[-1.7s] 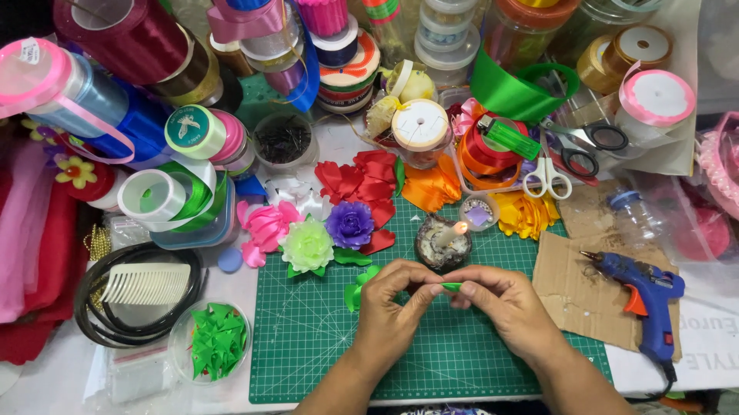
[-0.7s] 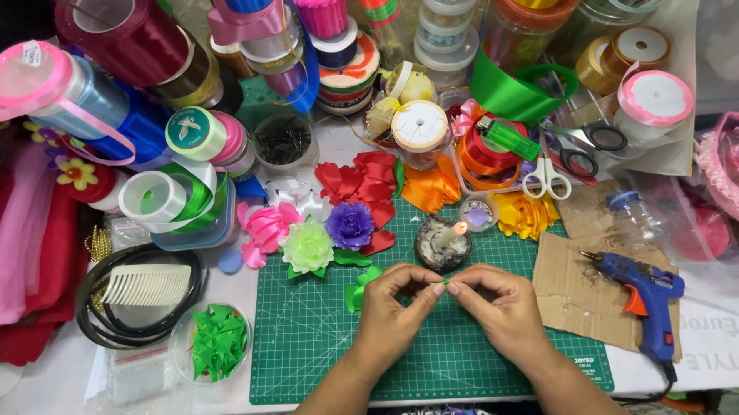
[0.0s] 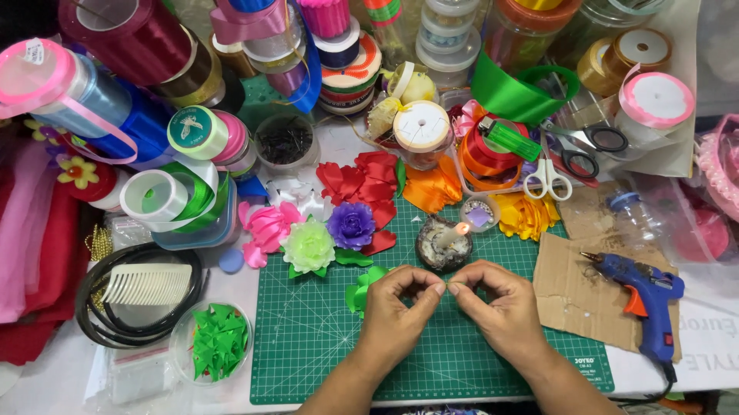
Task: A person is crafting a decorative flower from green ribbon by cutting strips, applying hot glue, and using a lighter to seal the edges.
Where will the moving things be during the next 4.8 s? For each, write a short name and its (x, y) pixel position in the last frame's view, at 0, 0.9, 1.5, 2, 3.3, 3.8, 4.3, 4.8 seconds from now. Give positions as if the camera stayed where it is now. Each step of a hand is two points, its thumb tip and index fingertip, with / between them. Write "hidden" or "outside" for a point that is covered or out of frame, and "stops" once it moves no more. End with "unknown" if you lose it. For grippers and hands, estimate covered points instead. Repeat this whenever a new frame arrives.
green ribbon leaf: (447, 285) (450, 282) (452, 280) (454, 279) (483, 216) (480, 217) (471, 228) (462, 241)
left hand: (442, 285)/(442, 290) (450, 293)/(449, 296) (447, 287)/(445, 289) (448, 288)/(447, 291) (439, 282)/(437, 276) stops
right hand: (452, 286)/(450, 289) (450, 298)/(456, 307) (455, 287)/(453, 286) (459, 285)/(454, 290) (484, 222)/(486, 226) (478, 225)/(480, 232) (472, 232)/(474, 240) (468, 241)/(470, 250)

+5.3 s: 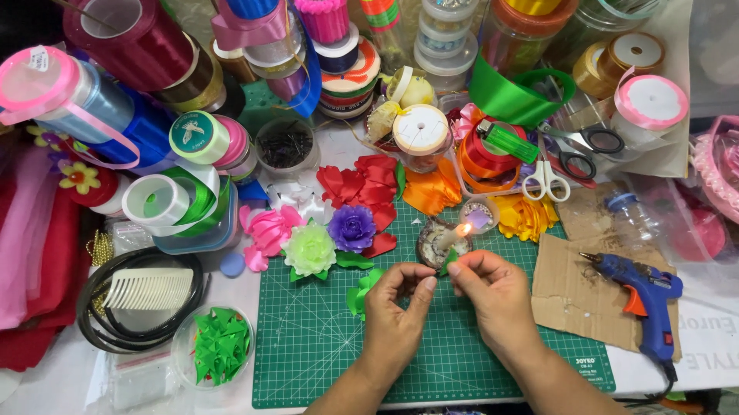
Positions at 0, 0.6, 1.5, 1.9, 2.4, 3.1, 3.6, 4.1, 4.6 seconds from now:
green ribbon leaf: (448, 262) (435, 283) (437, 282) (452, 287) (467, 275) (483, 261) stops
green ribbon leaf: hidden hidden hidden hidden hidden hidden hidden (405, 279) (454, 286)
left hand: (433, 279)/(434, 276) (431, 281)/(429, 277) (435, 284)/(427, 267) (446, 299)/(447, 303) (415, 286)/(414, 274) (381, 282)/(377, 274) (383, 289)/(377, 283) (411, 285)/(407, 277) (451, 291)/(446, 289)
right hand: (451, 266)/(452, 270) (436, 288)/(443, 292) (443, 292)/(442, 292) (466, 280)/(458, 272) (476, 273)/(474, 268) (482, 269)/(482, 250) (497, 266)/(491, 255) (465, 286)/(457, 275) (460, 286)/(458, 292)

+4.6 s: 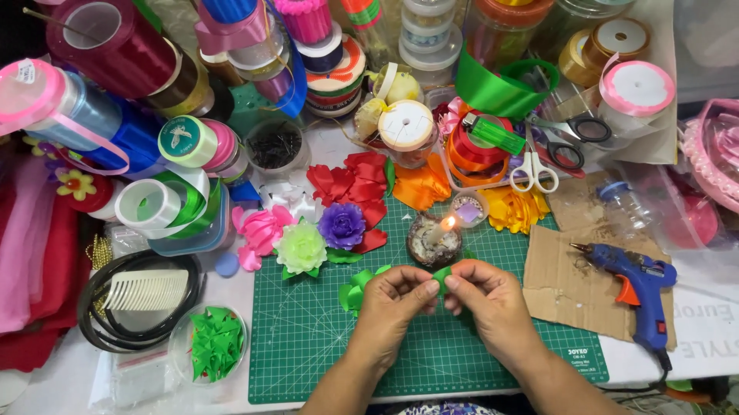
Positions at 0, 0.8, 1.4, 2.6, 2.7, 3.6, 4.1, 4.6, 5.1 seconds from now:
green ribbon leaf: (441, 279) (477, 227) (471, 210) (467, 213) (466, 214) (454, 234) (443, 242) (422, 279) (425, 272)
left hand: (438, 284)/(433, 282) (413, 267)/(408, 258) (400, 269)/(396, 264) (402, 270)/(398, 266) (402, 270)/(398, 266) (400, 269)/(397, 265) (402, 270)/(397, 266) (419, 282)/(404, 259) (418, 282)/(407, 260)
right hand: (448, 279)/(445, 284) (478, 236)/(481, 239) (469, 217)/(473, 227) (465, 221)/(470, 233) (463, 223)/(470, 233) (453, 238)/(459, 250) (443, 245)/(449, 256) (425, 288)/(431, 291) (426, 283)/(428, 283)

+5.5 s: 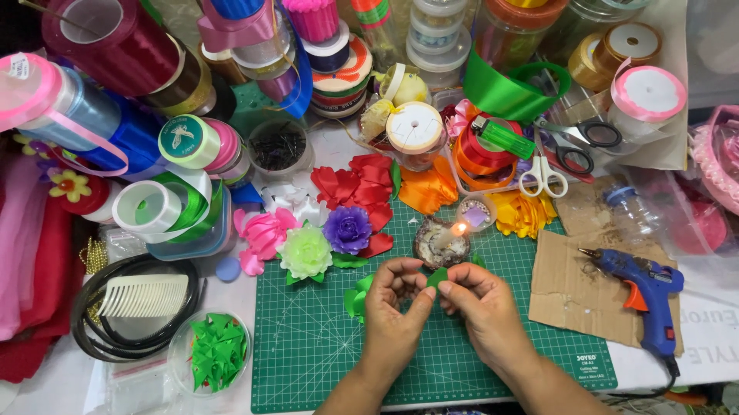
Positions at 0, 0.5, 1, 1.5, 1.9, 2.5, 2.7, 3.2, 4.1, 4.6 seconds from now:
green ribbon leaf: (438, 279) (495, 221) (483, 215) (478, 217) (476, 225) (468, 236) (465, 239) (453, 247) (453, 286) (446, 290)
left hand: (432, 289)/(421, 266) (427, 285)/(418, 266) (427, 285)/(418, 267) (428, 284)/(419, 267) (426, 284)/(419, 268) (426, 284)/(417, 267) (426, 283)/(417, 267) (425, 283)/(416, 266) (440, 293)/(437, 295) (439, 291)/(428, 275)
right hand: (441, 286)/(443, 283) (495, 229)/(500, 230) (483, 222)/(484, 224) (478, 224)/(480, 230) (477, 232)/(482, 236) (471, 240)/(475, 242) (468, 242)/(473, 246) (457, 250)/(459, 253) (453, 289)/(455, 269) (447, 304)/(442, 282)

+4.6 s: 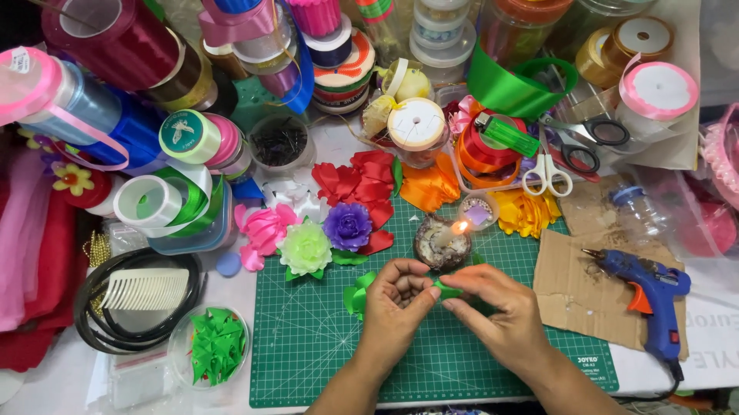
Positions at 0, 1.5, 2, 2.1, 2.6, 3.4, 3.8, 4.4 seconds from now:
left hand: (438, 291)/(427, 273) (447, 292)/(439, 277) (437, 286)/(436, 280) (440, 289)/(446, 278) (445, 290)/(439, 272) (447, 289)/(446, 273) (447, 288)/(447, 275) (447, 284)/(443, 283)
right hand: (445, 303)/(442, 281) (451, 291)/(444, 277) (455, 291)/(458, 270) (457, 289)/(461, 268) (454, 288)/(447, 274) (456, 292)/(451, 275) (457, 290)/(451, 277) (459, 281)/(456, 282)

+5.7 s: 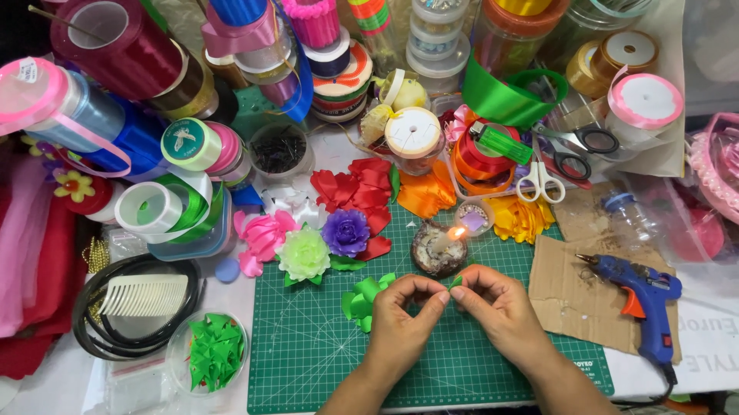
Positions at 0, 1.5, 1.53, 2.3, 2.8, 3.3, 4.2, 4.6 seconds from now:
green ribbon leaf: (455, 284) (479, 233) (479, 232) (475, 220) (472, 222) (465, 233) (451, 253) (433, 281)
left hand: (446, 294)/(445, 296) (424, 287)/(425, 277) (421, 288)/(424, 277) (415, 287)/(424, 279) (415, 286)/(424, 278) (414, 287)/(423, 277) (415, 286)/(422, 277) (434, 293)/(427, 277)
right hand: (453, 290)/(457, 297) (483, 237)/(482, 241) (483, 235)/(481, 239) (477, 226)/(478, 232) (472, 228)/(472, 235) (468, 235)/(467, 242) (454, 255)/(453, 262) (437, 290)/(442, 296)

